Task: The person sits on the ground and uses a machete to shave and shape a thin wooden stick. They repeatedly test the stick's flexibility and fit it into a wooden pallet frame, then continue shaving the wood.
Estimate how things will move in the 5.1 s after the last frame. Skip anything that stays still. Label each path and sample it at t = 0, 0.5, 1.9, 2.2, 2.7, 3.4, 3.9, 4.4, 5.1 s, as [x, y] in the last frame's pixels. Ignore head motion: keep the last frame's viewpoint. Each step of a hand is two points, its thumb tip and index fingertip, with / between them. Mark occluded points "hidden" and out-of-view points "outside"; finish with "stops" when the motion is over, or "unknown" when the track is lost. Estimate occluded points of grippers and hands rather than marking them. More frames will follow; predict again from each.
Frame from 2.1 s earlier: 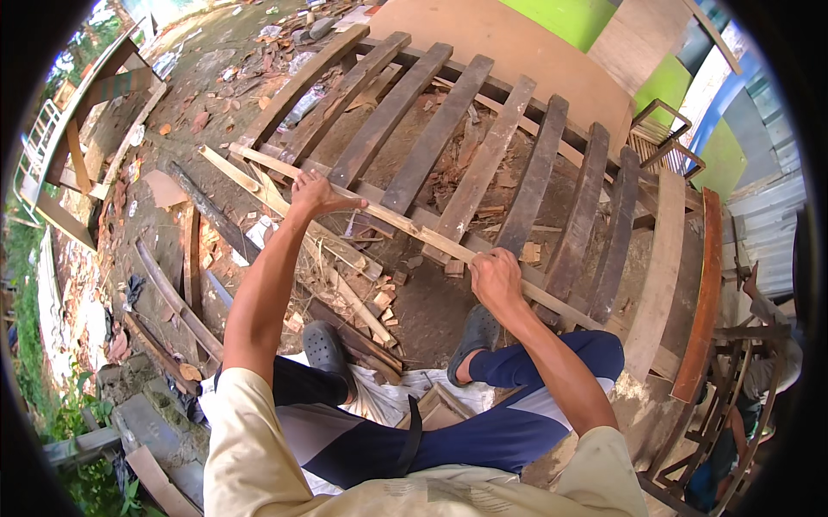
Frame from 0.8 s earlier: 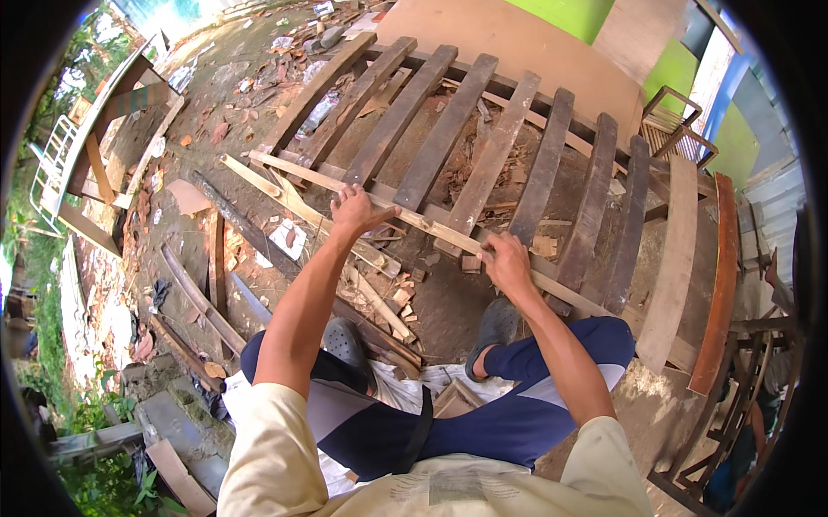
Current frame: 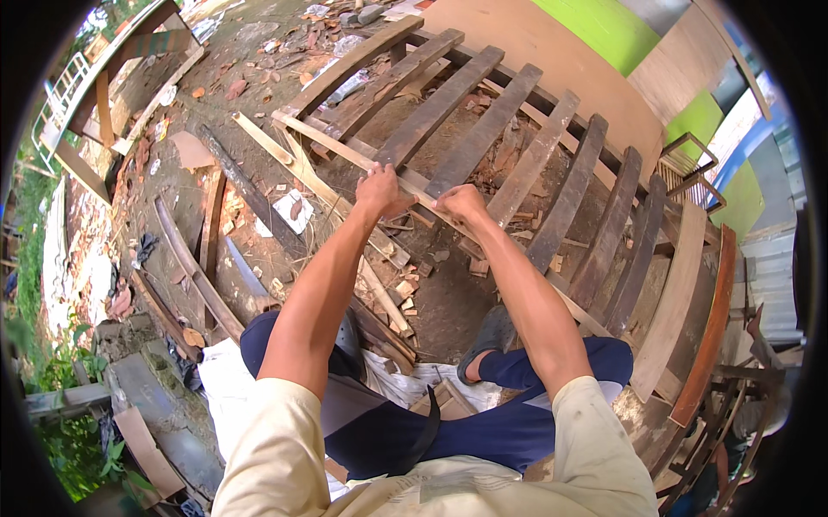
thin bamboo strip: [422, 196] [424, 198] [446, 216] [448, 219] [448, 224] [454, 223] [461, 225] [451, 217] [446, 219]
left hand: [416, 203]/[383, 165] [416, 205]/[389, 170] [409, 202]/[378, 162] [406, 201]/[374, 161] [413, 189]/[393, 201] [421, 189]/[412, 197] [423, 184]/[417, 196] [422, 186]/[417, 197] [423, 190]/[416, 206]
right hand: [432, 204]/[442, 203] [434, 210]/[456, 212] [502, 288]/[516, 252] [490, 307]/[517, 259] [484, 303]/[508, 257] [497, 298]/[526, 261] [578, 313]/[605, 321] [580, 313]/[608, 320] unknown

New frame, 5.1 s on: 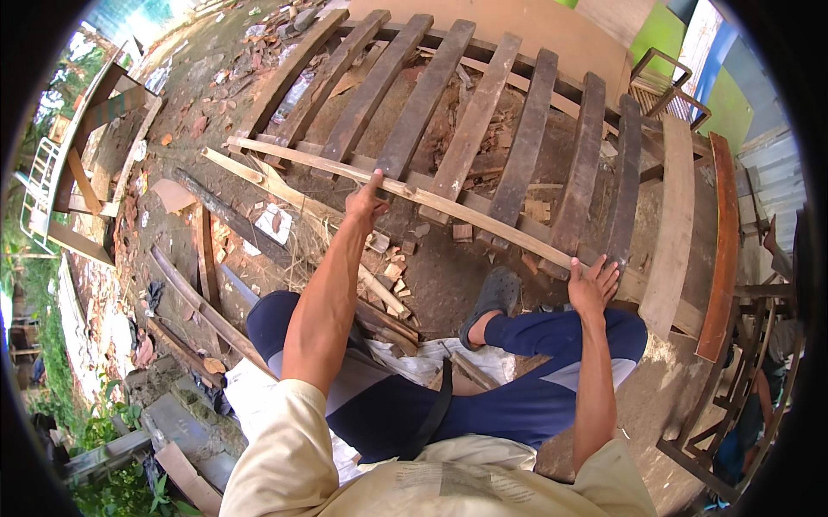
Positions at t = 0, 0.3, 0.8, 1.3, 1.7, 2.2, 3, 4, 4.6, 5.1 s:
thin bamboo strip: [411, 191] [411, 190] [407, 190] [417, 194] [424, 197] [421, 195] [494, 65] [503, 38] [502, 35] [496, 35]
left hand: [378, 169]/[380, 186] [372, 169]/[331, 183] [382, 183]/[341, 170] [380, 178]/[336, 155] [404, 199]/[383, 163] [408, 209]/[383, 160] [489, 156]/[448, 117] [484, 146]/[456, 113] [487, 142]/[458, 112] [446, 32]/[428, 18]

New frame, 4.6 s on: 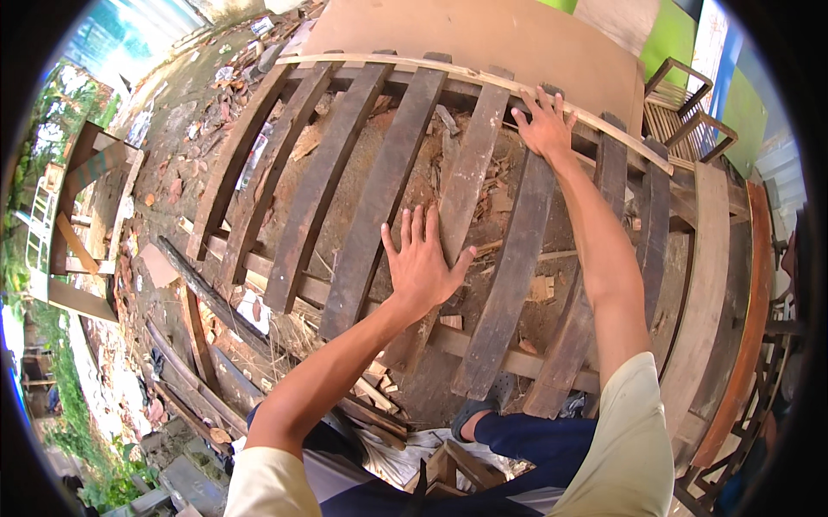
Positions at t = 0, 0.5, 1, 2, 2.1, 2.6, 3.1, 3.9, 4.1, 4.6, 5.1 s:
thin bamboo strip: [484, 78] [478, 80] [480, 81] [479, 81] [479, 77] [475, 75] [468, 60] stops
bunch of bamboo shavings: hidden hidden hidden hidden hidden hidden [294, 359] [294, 359] [294, 359] [294, 359] [306, 335]
left hand: [468, 248]/[429, 206] [413, 73]/[390, 55] [422, 75]/[392, 57] [429, 79]/[393, 57] [430, 78]/[394, 56] [404, 139]/[383, 108] [288, 413]/[283, 416] [279, 402]/[277, 398] [312, 408]/[303, 405] [320, 356]/[281, 344] [333, 332]/[302, 326]
right hand: [518, 113]/[528, 91] [527, 119]/[534, 91] [528, 122]/[534, 91] [523, 129]/[532, 90] [524, 128]/[533, 89] [527, 118]/[537, 87] [524, 170]/[539, 150] [351, 353]/[365, 335] [381, 362]/[390, 349] [358, 348]/[361, 332] [358, 337]/[370, 304]

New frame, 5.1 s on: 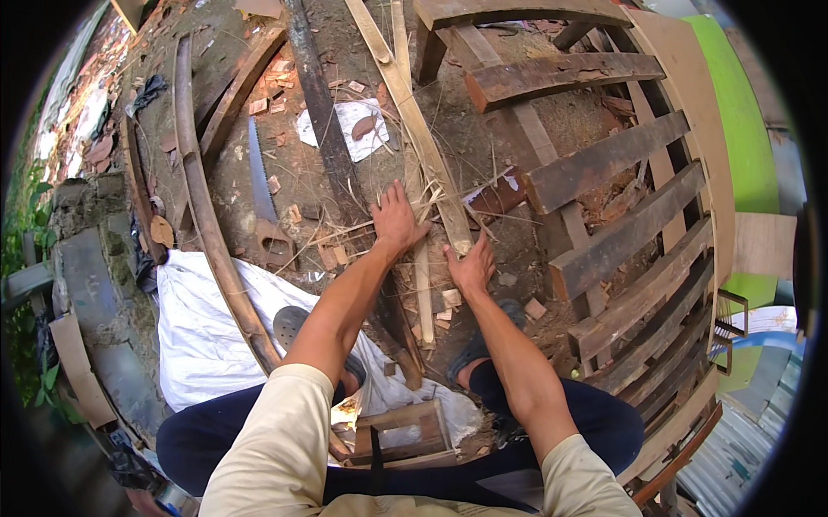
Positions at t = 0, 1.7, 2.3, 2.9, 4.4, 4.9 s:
narrow split bamboo slat: [413, 174] [413, 174] [413, 174] [413, 174] [411, 196] [388, 185]
wide split bamboo slat: [411, 114] [411, 114] [411, 114] [411, 114] [401, 134] [412, 120]
bunch of bamboo shavings: [417, 207] [124, 254] stops
left hand: [426, 222]/[393, 185] [368, 271]/[353, 239] [400, 282]/[383, 266] [333, 295]/[329, 296] [435, 291]/[407, 277] [393, 273]/[399, 282]
right hand: [446, 248]/[484, 230] [452, 249]/[478, 201] [481, 229]/[488, 227] [371, 280]/[377, 265] [434, 277]/[465, 257] [449, 268]/[478, 251]

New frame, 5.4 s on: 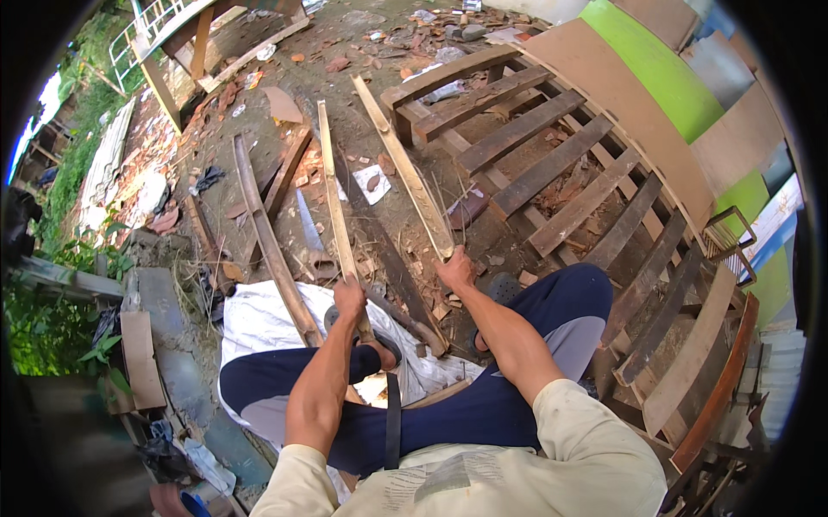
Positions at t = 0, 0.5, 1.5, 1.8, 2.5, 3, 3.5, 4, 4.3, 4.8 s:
narrow split bamboo slat: [338, 220] [313, 232] [302, 189] [319, 198] [318, 211] [256, 197] [251, 169] [201, 256] [193, 278] [189, 272]
machete: [404, 319] [404, 319] [386, 206] [378, 167] [375, 166] [386, 160] [396, 154] [396, 169] [351, 194] [335, 186]
left hand: [347, 271]/[357, 285] [327, 271]/[333, 277] [322, 245]/[331, 246] [326, 247]/[336, 249] [292, 256]/[313, 259] [232, 251]/[227, 236] [189, 186]/[214, 187] unknown
right hand: [434, 262]/[458, 252] [434, 306]/[441, 301] [430, 233]/[440, 228] [423, 215]/[432, 208] [403, 212]/[417, 212] [413, 205]/[425, 207] [421, 203]/[434, 206] [420, 214]/[434, 215] [381, 240]/[396, 230] [367, 235]/[381, 228]

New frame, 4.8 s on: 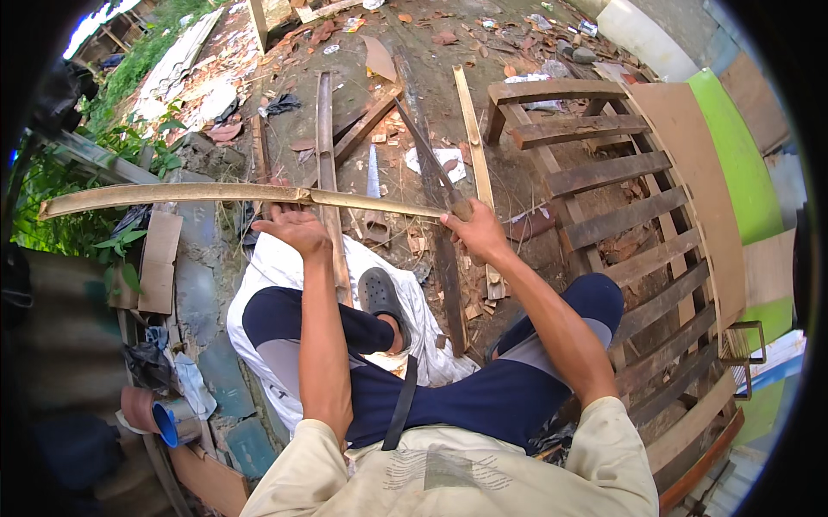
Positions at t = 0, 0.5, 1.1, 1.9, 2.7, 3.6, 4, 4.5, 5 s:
narrow split bamboo slat: [246, 193] [258, 158] [259, 189] [284, 219] [299, 194] [275, 174] [278, 178] [281, 174] [291, 166]
machete: [432, 162] [483, 168] [495, 180] [449, 232] [397, 238] [397, 242] [400, 243] [382, 229] [394, 233]
left hand: [248, 231]/[269, 183] [301, 205]/[334, 162] [317, 170]/[339, 195] [307, 200]/[333, 219] [326, 172]/[339, 204] [301, 159]/[312, 188] [313, 165]/[321, 197] [321, 162]/[327, 192] [328, 154]/[334, 185]
right hand: [442, 218]/[456, 216] [486, 224]/[498, 224] [497, 234]/[509, 234] [444, 273]/[455, 274] [427, 295]/[435, 288] [423, 287]/[430, 284] [426, 293]/[433, 289] stops

